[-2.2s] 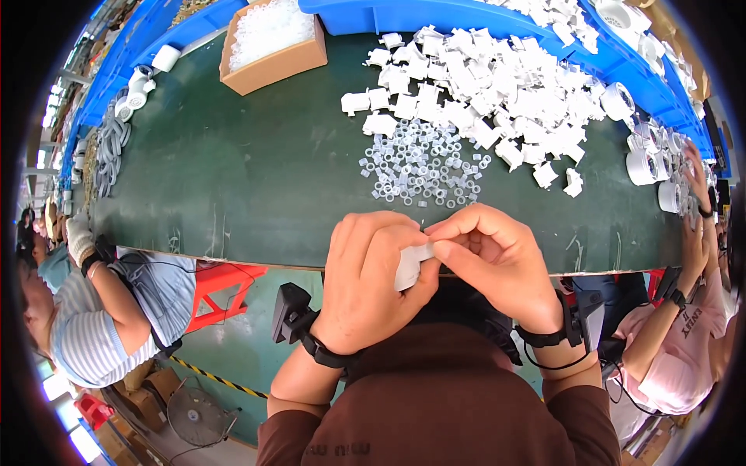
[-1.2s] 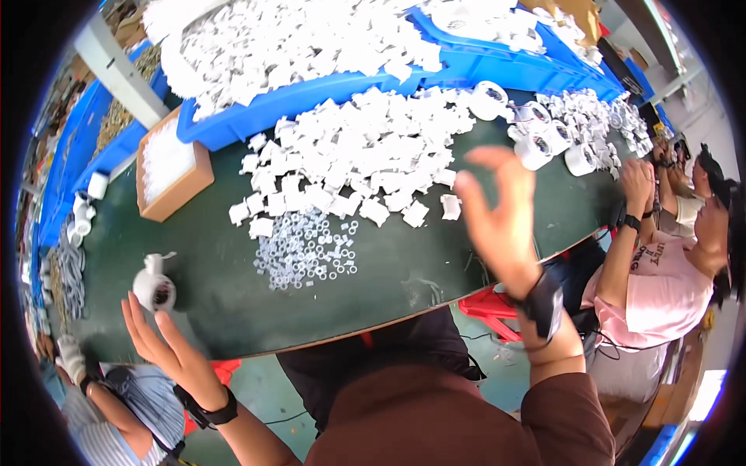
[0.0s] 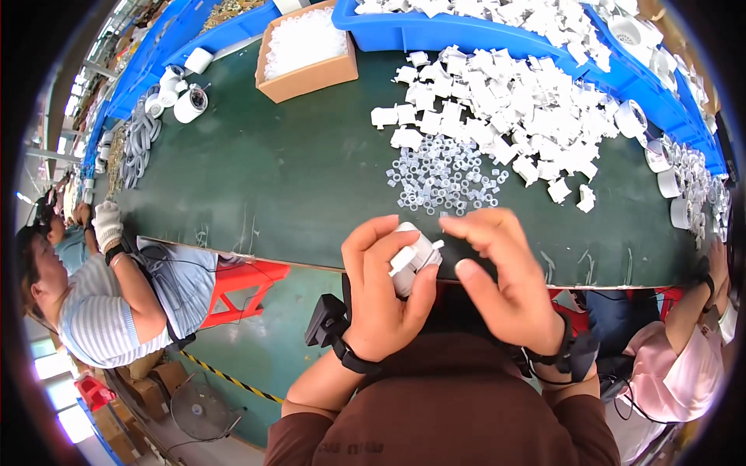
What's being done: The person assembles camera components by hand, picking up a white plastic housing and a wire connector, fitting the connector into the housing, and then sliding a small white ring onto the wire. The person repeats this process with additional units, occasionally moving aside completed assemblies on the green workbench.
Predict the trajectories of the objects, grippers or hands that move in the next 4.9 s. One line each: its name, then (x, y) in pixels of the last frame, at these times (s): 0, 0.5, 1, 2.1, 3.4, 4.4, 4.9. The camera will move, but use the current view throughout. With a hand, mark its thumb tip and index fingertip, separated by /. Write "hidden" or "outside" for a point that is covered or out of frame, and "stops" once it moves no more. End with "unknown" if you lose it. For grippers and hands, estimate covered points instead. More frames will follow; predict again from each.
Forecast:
white cylindrical camera housing: (411, 263) (425, 263) (418, 273) (420, 276) (424, 263) (435, 274) (437, 275)
small white plastic cover: (586, 198) (586, 198) (586, 198) (478, 242) (427, 249) (452, 257) (456, 256)
left hand: (422, 267)/(408, 231) (430, 256)/(434, 234) (433, 254)/(435, 243) (437, 265)/(437, 255) (427, 268)/(426, 225) (444, 264)/(451, 241) (451, 266)/(454, 241)
right hand: (464, 270)/(449, 222) (459, 256)/(457, 248) (501, 258)/(503, 232) (475, 260)/(476, 216) (428, 276)/(437, 239) (495, 221)/(500, 216) (502, 219)/(506, 212)

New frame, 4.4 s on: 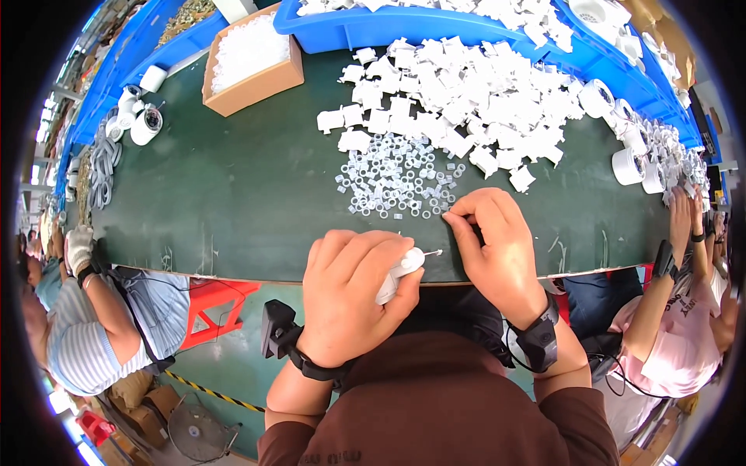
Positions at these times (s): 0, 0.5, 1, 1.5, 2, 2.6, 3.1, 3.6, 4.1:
white cylindrical camera housing: (394, 280) (400, 277) (404, 278) (405, 280) (396, 283) (196, 161) (162, 89) stops
white cylindrical camera housing: (627, 167) (627, 167) (627, 167) (627, 167) (627, 167) (627, 167) (538, 227) (397, 268) (400, 273)
small translucent white ring: (445, 216) (449, 209) (446, 257) (411, 262) (411, 258) hidden hidden hidden hidden
left hand: (403, 268)/(406, 245) (411, 269)/(409, 245) (408, 270)/(405, 250) (403, 274)/(403, 250) (402, 265)/(395, 260) (239, 227)/(208, 192) (418, 293)/(421, 248) (413, 280)/(393, 233) (395, 265)/(398, 246)
right hand: (455, 217)/(459, 212) (462, 214)/(465, 207) (455, 259)/(447, 254) (421, 264)/(412, 253) (424, 257)/(412, 247) (609, 157)/(630, 150) (519, 265)/(557, 191) (433, 283)/(423, 236) (416, 260)/(417, 248)

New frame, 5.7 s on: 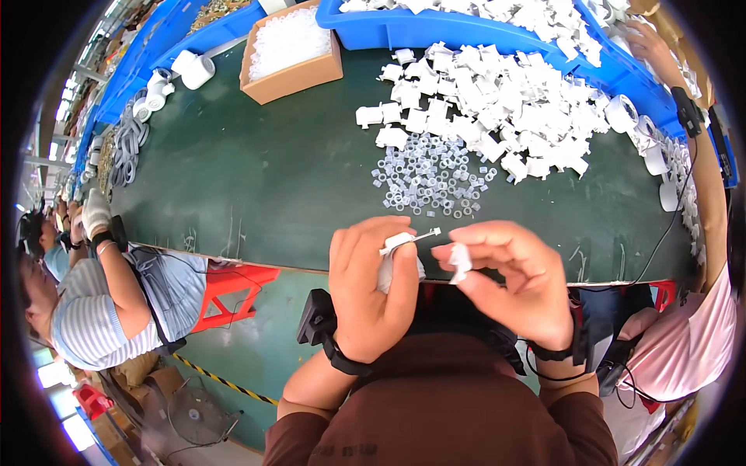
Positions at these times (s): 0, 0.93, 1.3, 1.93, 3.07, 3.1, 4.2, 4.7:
white cylindrical camera housing: (399, 266) (415, 262) (412, 270) (432, 271) (429, 272) (429, 271) (424, 266) (416, 270)
small white plastic cover: (459, 262) (417, 250) (417, 254) (441, 255) (437, 258) (437, 257) (440, 244) (430, 249)
left hand: (411, 251)/(414, 235) (419, 273)/(421, 229) (425, 260)/(418, 232) (437, 265)/(441, 245) (435, 268)/(432, 246) (435, 268)/(432, 246) (439, 259)/(430, 244) (427, 259)/(419, 247)
right hand: (461, 271)/(454, 227) (428, 273)/(427, 236) (472, 240)/(462, 217) (491, 194)/(493, 187) (454, 267)/(442, 253) (453, 267)/(441, 253) (454, 249)/(441, 232) (443, 251)/(436, 240)

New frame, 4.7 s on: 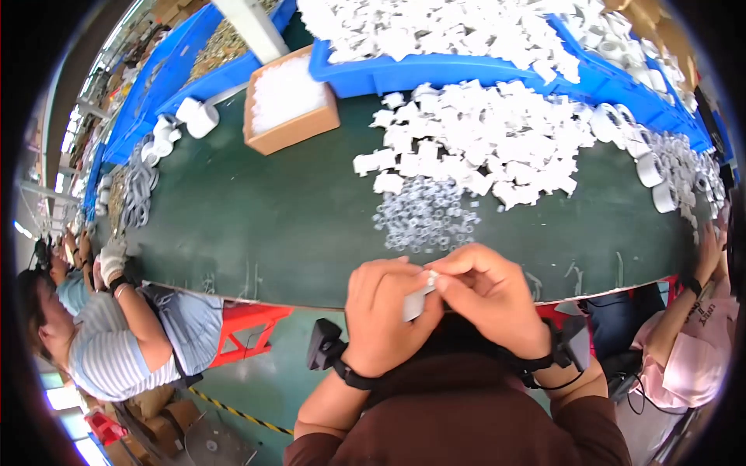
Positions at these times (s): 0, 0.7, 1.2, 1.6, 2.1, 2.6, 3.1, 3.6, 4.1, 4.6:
white cylindrical camera housing: (415, 303) (260, 224) (183, 158) (183, 158) (183, 158) hidden hidden hidden hidden hidden
white cylindrical camera housing: (606, 122) (606, 122) (606, 130) (600, 177) (555, 224) (555, 224) (549, 243) (563, 243) (632, 213) (432, 295)
white cylindrical camera housing: (624, 120) (624, 120) (626, 143) (627, 161) (558, 193) stops
white cylindrical camera housing: (650, 169) (650, 169) (650, 169) (650, 169) (651, 195) (616, 173) (609, 177) stops
white cylindrical camera housing: (664, 197) (664, 197) (664, 197) (664, 197) (662, 211) (649, 203) (629, 192) stops
small white plastic cover: (427, 283) (275, 206) (194, 138) (194, 138) hidden hidden hidden hidden hidden hidden
left hand: (428, 291)/(418, 281) (285, 251)/(249, 222) (335, 261)/(311, 232) (341, 258)/(323, 234) (346, 261)/(328, 238) (346, 259)/(329, 235) (348, 262)/(329, 236) (350, 261)/(332, 237) (352, 271)/(338, 249) (444, 323)/(420, 263)
right hand: (440, 282)/(433, 274) (586, 145)/(597, 137) (602, 144)/(614, 123) (599, 203)/(606, 159) (652, 172)/(664, 160) (611, 175)/(618, 158) (538, 276)/(552, 216) (555, 283)/(568, 225) (656, 241)/(638, 193) (461, 319)/(448, 319)

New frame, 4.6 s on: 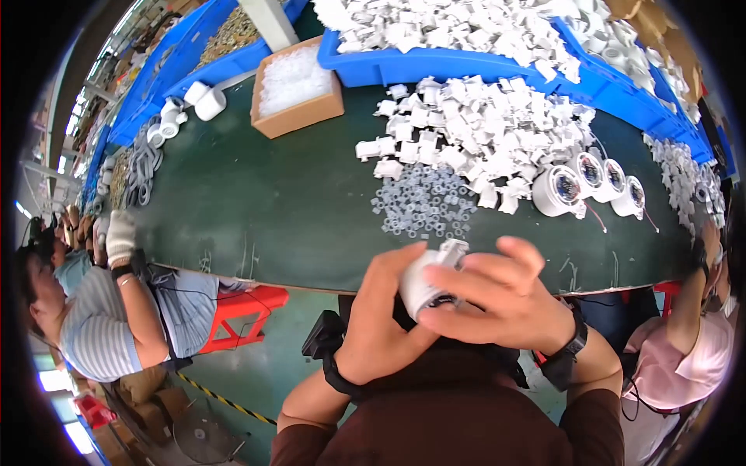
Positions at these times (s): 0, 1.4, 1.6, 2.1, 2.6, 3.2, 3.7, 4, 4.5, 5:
white cylindrical camera housing: (429, 283) (417, 292) (416, 297) (412, 300) (412, 298) (389, 283) (398, 275) (397, 280) (412, 287) (419, 287)
small white plastic cover: (488, 197) (488, 197) (488, 197) (490, 197) (500, 197) (456, 275) (412, 273) (400, 272) (425, 275) (430, 280)
small translucent white ring: hidden hidden hidden hidden hidden hidden hidden hidden (464, 225) (438, 277)
left hand: (439, 311)/(419, 247) (418, 284)/(422, 268) (425, 286)/(424, 270) (420, 284)/(421, 276) (421, 284)/(425, 277) (402, 272)/(404, 260) (401, 286)/(403, 247) (410, 286)/(403, 253) (423, 283)/(421, 261) (425, 289)/(430, 265)
right hand: (456, 308)/(443, 304) (437, 287)/(437, 283) (439, 284)/(437, 280) (490, 205)/(495, 189) (503, 214)/(503, 191) (458, 291)/(444, 254) (415, 293)/(415, 258) (412, 293)/(410, 265) (476, 233)/(477, 227) (452, 283)/(443, 273)

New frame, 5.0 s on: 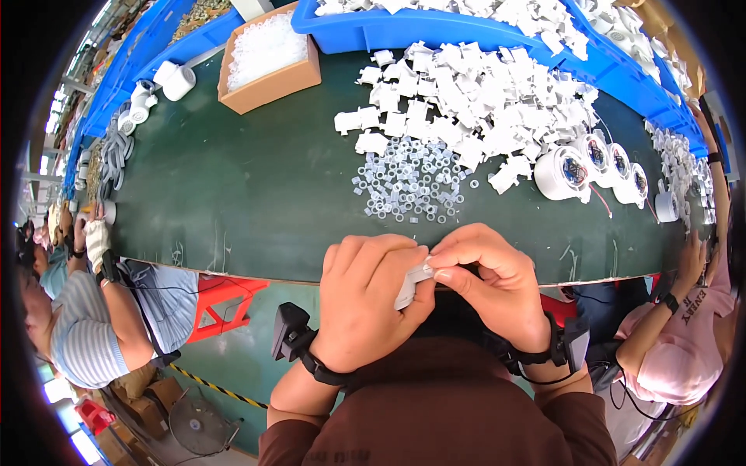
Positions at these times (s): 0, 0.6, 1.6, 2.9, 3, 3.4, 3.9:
white cylindrical camera housing: (410, 288) (404, 299) (349, 262) (154, 97) (154, 97) hidden hidden
white cylindrical camera housing: (562, 172) (562, 172) (562, 172) (400, 292) (392, 295) (399, 282) (392, 290)
small white plastic cover: (421, 273) (416, 278) (366, 254) hidden hidden hidden hidden
left hand: (415, 280)/(420, 255) (413, 279)/(415, 259) (342, 267)/(344, 241) (413, 295)/(405, 249) (411, 294)/(402, 253) (397, 274)/(402, 252) (395, 277)/(398, 263)
right hand: (445, 275)/(435, 264) (431, 269)/(425, 260) (445, 266)/(445, 252) (423, 286)/(413, 268) (414, 291)/(409, 277) (414, 269)/(408, 260) (415, 286)/(402, 274)

